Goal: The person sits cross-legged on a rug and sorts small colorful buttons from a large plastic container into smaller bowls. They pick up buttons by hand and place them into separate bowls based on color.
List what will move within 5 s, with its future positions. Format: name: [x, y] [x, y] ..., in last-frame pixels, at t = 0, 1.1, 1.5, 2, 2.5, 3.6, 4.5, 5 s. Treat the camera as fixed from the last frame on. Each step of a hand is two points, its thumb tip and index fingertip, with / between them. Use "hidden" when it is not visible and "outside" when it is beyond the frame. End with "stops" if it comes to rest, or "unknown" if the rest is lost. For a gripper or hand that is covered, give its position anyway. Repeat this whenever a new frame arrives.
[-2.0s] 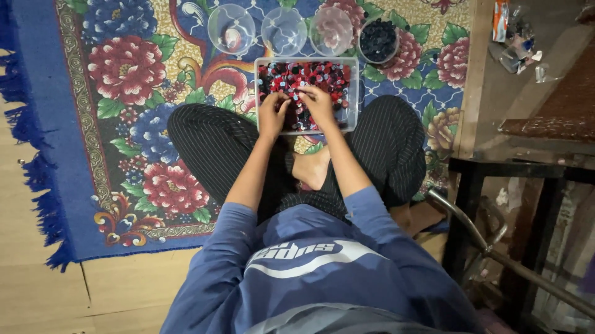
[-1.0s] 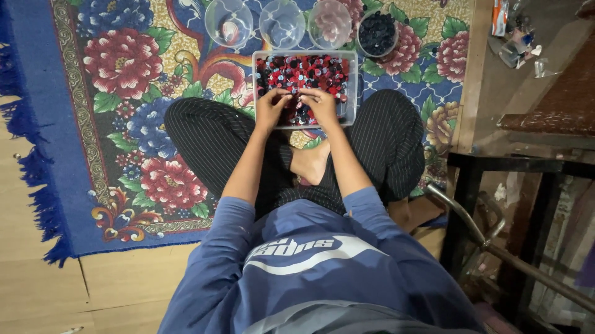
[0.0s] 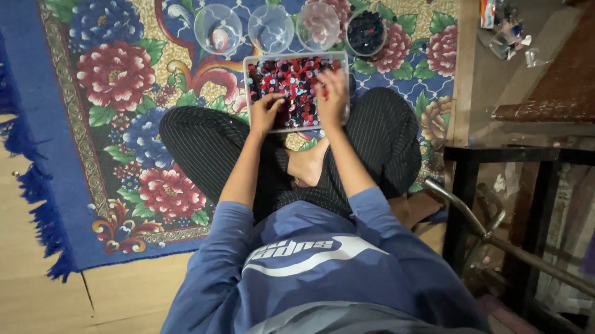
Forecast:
small dark button: hidden [355, 41] [369, 31] hidden hidden hidden hidden hidden
left hand: [283, 100]/[284, 94] [276, 96]/[271, 78] [276, 95]/[274, 79] [275, 97]/[275, 82] [273, 99]/[275, 87] [283, 110]/[280, 98] stops
right hand: [316, 83]/[317, 75] [356, 44]/[356, 36] [371, 34]/[370, 23] [369, 39]/[367, 35] [302, 88]/[306, 75] [299, 94]/[301, 86] [274, 91]/[273, 79] [271, 89]/[268, 80]

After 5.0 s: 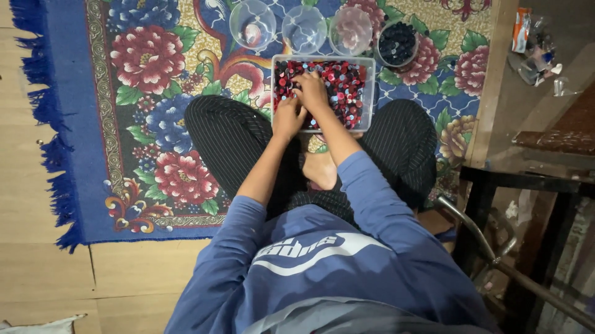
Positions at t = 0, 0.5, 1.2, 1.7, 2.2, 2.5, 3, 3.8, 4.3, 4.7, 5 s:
small dark button: hidden hidden [310, 98] [311, 99] [317, 97] [346, 84] hidden hidden hidden hidden hidden
small dark button: hidden hidden hidden hidden hidden hidden hidden [317, 106] [316, 101] [403, 45] hidden
left hand: [304, 108]/[300, 103] [302, 100]/[296, 94] [309, 103]/[310, 95] [310, 104]/[310, 98] [307, 103]/[309, 98] [307, 104]/[309, 100] [309, 105]/[310, 101] [314, 109]/[311, 104] [311, 109]/[313, 102] [310, 108]/[312, 102] [309, 108]/[308, 96]
right hand: [294, 90]/[292, 81] [303, 91]/[305, 86] [312, 100]/[311, 95] [316, 100]/[312, 95] [319, 98]/[316, 93] [345, 86]/[345, 81] [350, 74]/[355, 72] [318, 106]/[317, 101] [318, 105]/[318, 98] [400, 47]/[400, 44] [364, 85]/[367, 77]

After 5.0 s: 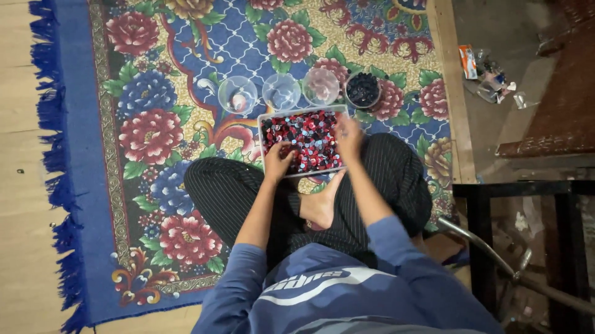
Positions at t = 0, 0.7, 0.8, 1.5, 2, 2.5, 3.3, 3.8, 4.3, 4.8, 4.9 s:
small dark button: hidden hidden hidden hidden hidden hidden [301, 147] [309, 141] [356, 107] hidden hidden
right hand: [338, 126]/[339, 119] [300, 145]/[300, 138] [299, 143]/[300, 136] [311, 143]/[305, 132] [301, 151]/[302, 139] [299, 154]/[301, 144] [299, 152]/[300, 145] [308, 144]/[308, 139] [350, 114]/[355, 104] [296, 151]/[295, 147] [297, 150]/[296, 146]

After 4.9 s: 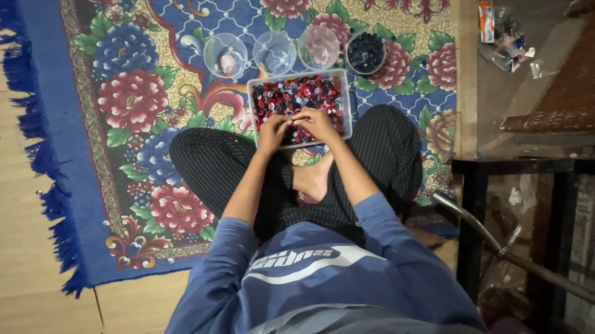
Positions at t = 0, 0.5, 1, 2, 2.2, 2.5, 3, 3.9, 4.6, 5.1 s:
left hand: [291, 122]/[291, 120] [288, 107]/[288, 102] [291, 105]/[291, 101] [281, 114]/[280, 112] [295, 121]/[296, 116] [294, 118]/[295, 113] [302, 116]/[297, 103] [295, 114]/[291, 106] [286, 111]/[285, 106] [296, 110]/[272, 80]
right hand: [292, 121]/[290, 117] [299, 114]/[298, 110] [299, 115]/[297, 112] [347, 66]/[350, 61] [293, 117]/[295, 106] [294, 113]/[293, 105] [302, 114]/[303, 98] [301, 105]/[301, 99] [309, 103]/[305, 97] [298, 110]/[304, 84]

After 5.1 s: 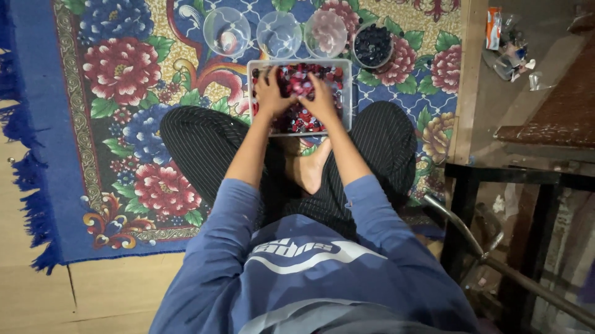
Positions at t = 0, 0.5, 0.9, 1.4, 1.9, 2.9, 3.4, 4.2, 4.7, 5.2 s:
left hand: [297, 98]/[276, 64] [286, 99]/[283, 94] [278, 103]/[278, 85] [284, 107]/[291, 88] [289, 110]/[293, 99] [291, 106]/[290, 102] [289, 104]/[289, 97] [283, 100]/[284, 94] [285, 102]/[283, 95] [292, 104]/[290, 95]
right hand: [299, 99]/[308, 72] [311, 95]/[310, 87] [322, 93]/[320, 80] [288, 106]/[287, 94] [291, 104]/[293, 99] [306, 100]/[306, 94] [312, 94]/[308, 88] [288, 90]/[283, 81] [311, 91]/[310, 82] [298, 98]/[296, 92]

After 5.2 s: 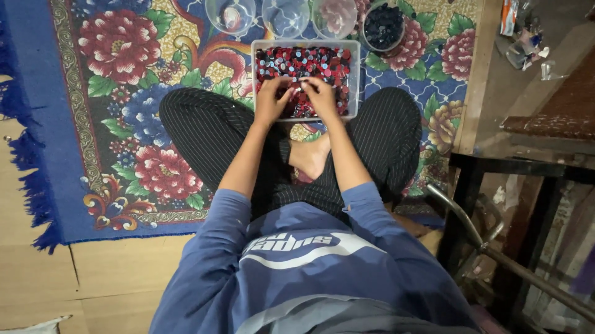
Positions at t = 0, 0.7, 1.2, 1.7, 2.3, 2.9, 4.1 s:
small dark button: hidden hidden hidden [314, 78] [330, 73] hidden hidden
right hand: [301, 84]/[299, 77] [304, 84]/[302, 78] [311, 81]/[309, 77] [315, 79]/[312, 76] [335, 74]/[329, 78] [343, 68]/[336, 66] [369, 20]/[377, 14]

